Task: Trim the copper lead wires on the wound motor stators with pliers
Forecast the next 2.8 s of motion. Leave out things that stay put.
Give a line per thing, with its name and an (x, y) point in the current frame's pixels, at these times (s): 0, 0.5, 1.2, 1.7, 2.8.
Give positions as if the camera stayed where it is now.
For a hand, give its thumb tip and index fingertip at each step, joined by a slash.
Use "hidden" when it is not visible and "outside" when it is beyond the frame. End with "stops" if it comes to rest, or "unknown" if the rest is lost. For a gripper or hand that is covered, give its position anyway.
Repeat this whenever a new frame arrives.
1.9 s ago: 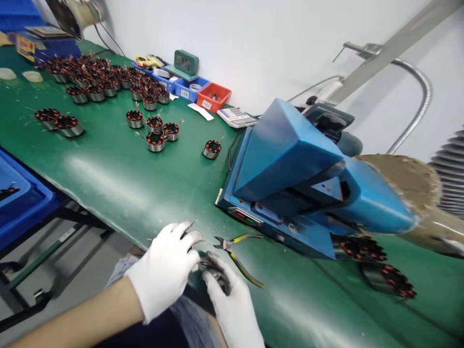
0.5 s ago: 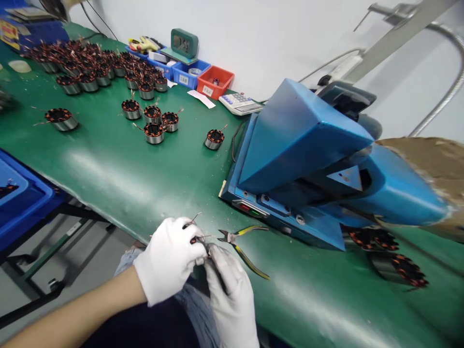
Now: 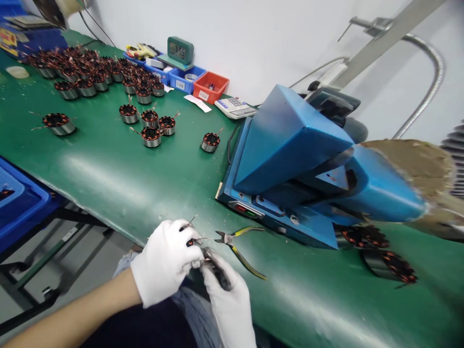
right hand: (203, 261)/(200, 250) (204, 258)/(209, 284) (206, 265)/(200, 251) (200, 276)/(202, 298) unknown

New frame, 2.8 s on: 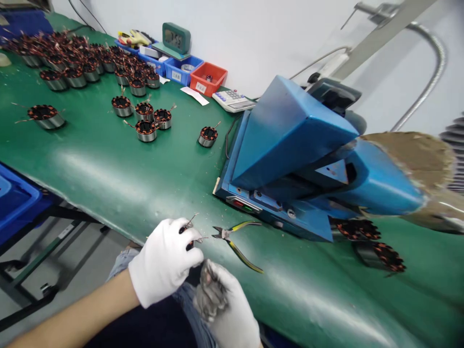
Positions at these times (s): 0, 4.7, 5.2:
yellow-handled cutting pliers: (231, 236) (209, 285) (216, 275)
copper-wound motor stator: (183, 240) (189, 260) (187, 240)
left hand: (191, 254)/(195, 259) (197, 262)/(203, 264) (206, 289)/(193, 269)

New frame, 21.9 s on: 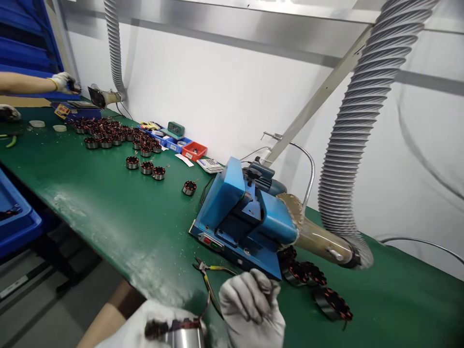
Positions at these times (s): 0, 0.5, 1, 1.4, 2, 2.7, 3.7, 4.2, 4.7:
copper-wound motor stator: (179, 313) (175, 307) (163, 254) (183, 273) (171, 274) (172, 275) stops
right hand: (266, 279)/(251, 291) (196, 275)/(197, 281) (204, 270)/(199, 277) (193, 262)/(191, 258) (189, 289)/(194, 273) (194, 283)/(190, 267) (186, 278)/(193, 297) (186, 275)/(185, 301) (192, 273)/(195, 298)

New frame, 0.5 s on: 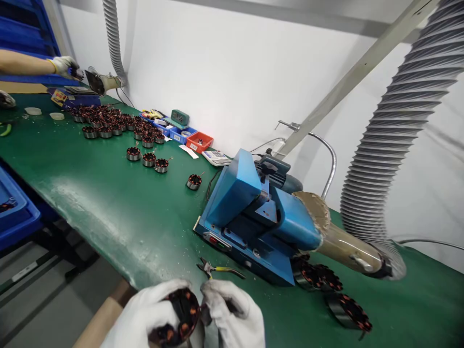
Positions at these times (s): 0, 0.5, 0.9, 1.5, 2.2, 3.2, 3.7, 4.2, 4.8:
copper-wound motor stator: (178, 319) (165, 255) (186, 281) (173, 279) (174, 279) (173, 282) (173, 283) (173, 282) (175, 279)
left hand: (186, 337)/(180, 333) (167, 268)/(169, 265) (203, 337)/(205, 253) (184, 272)/(186, 278) (185, 276)/(182, 286) (182, 289)/(183, 292) (182, 285)/(183, 290) (184, 285)/(182, 290) (179, 286)/(184, 285)
right hand: (201, 290)/(202, 295) (210, 277)/(204, 284) (197, 268)/(195, 262) (193, 292)/(198, 275) (198, 289)/(194, 272) (189, 284)/(197, 305) (190, 281)/(188, 310) (196, 278)/(199, 306) (188, 293)/(188, 288)

